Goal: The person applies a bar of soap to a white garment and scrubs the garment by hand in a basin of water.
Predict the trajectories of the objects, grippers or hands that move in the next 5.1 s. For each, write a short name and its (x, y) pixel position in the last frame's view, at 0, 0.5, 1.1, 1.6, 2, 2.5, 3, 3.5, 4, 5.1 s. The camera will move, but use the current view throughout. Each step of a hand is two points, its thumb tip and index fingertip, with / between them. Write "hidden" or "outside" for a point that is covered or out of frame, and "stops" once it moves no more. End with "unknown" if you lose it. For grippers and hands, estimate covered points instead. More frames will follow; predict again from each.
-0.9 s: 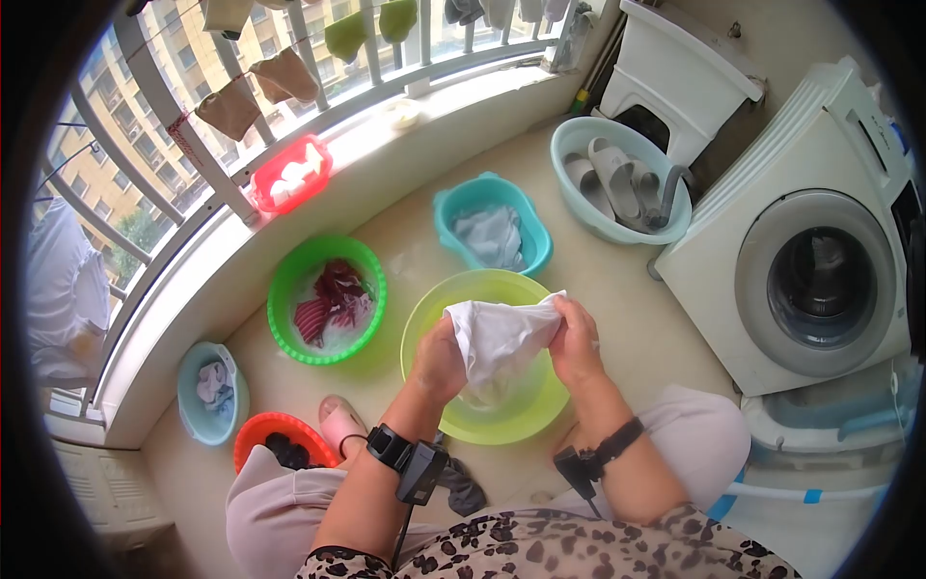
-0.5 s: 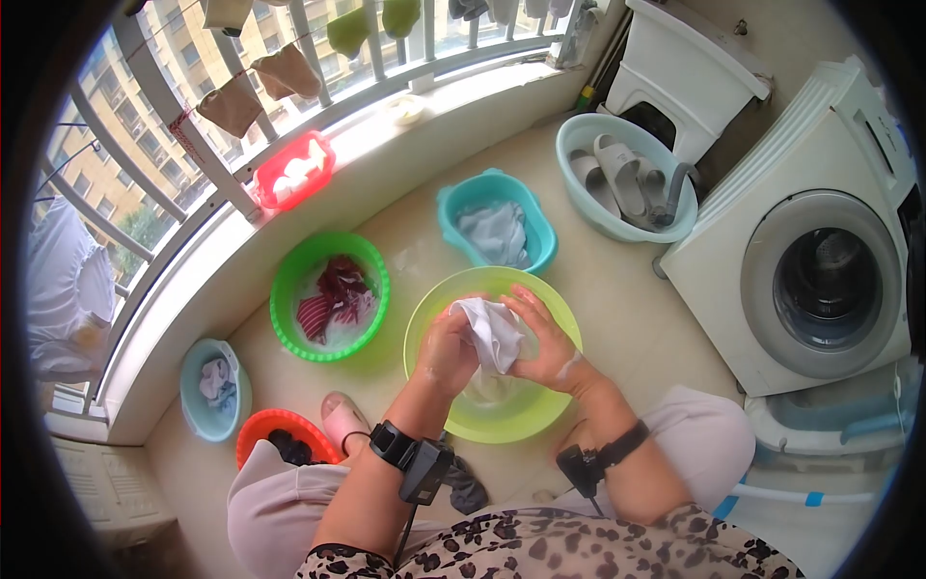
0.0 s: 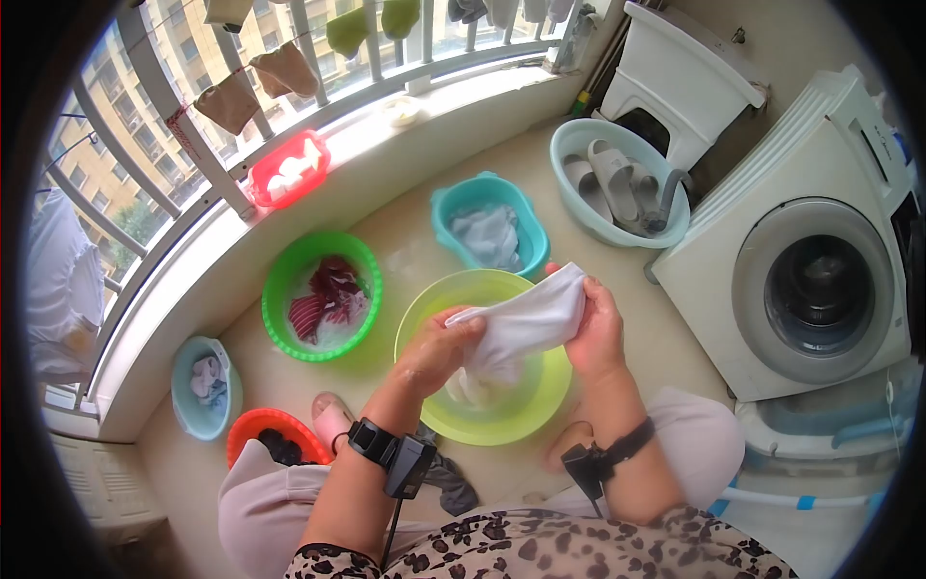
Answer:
white garment: (514, 330) (473, 347) (472, 340) (476, 380) (481, 358) (495, 342) (482, 328) (480, 348) (484, 361) (518, 342)
left hand: (479, 316)/(492, 310) (528, 328)/(521, 331) (515, 342)/(497, 360) (494, 335)/(482, 350) (456, 311)/(459, 335) (493, 311)/(503, 308) (451, 289)/(458, 286) (479, 304)/(480, 308) (488, 329)/(490, 331) (525, 337)/(516, 337)
right hand: (585, 280)/(567, 276) (551, 293)/(539, 300) (500, 334)/(486, 342) (490, 339)/(478, 350) (502, 314)/(482, 321) (524, 319)/(510, 310) (542, 300)/(516, 292) (505, 323)/(496, 322) (506, 328)/(501, 337) (541, 302)/(526, 316)

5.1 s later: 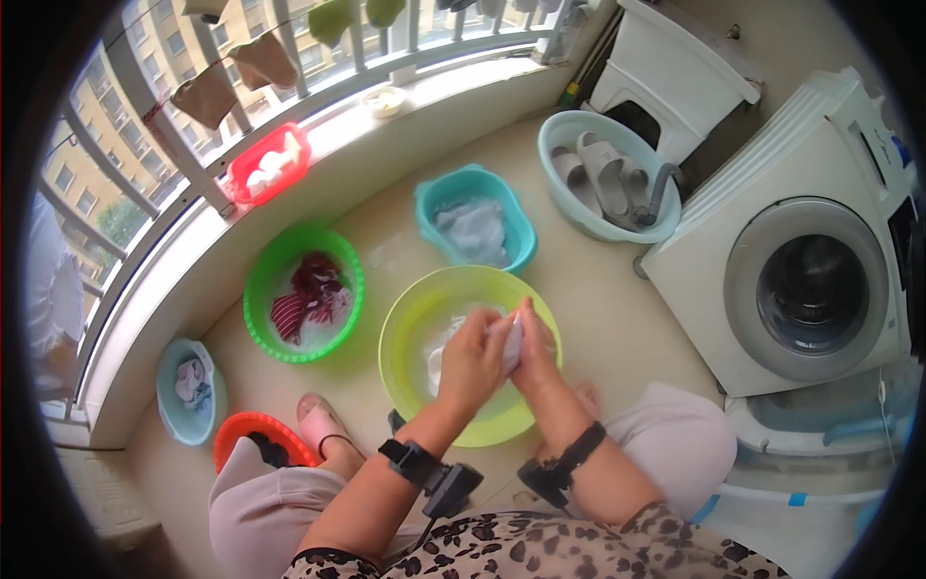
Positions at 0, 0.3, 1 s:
white garment: (506, 345) (504, 330) (464, 349)
left hand: (514, 340)/(504, 340) (515, 348)/(496, 366) (452, 342)/(438, 322)
right hand: (530, 302)/(514, 317) (496, 334)/(478, 346) (499, 342)/(507, 327)

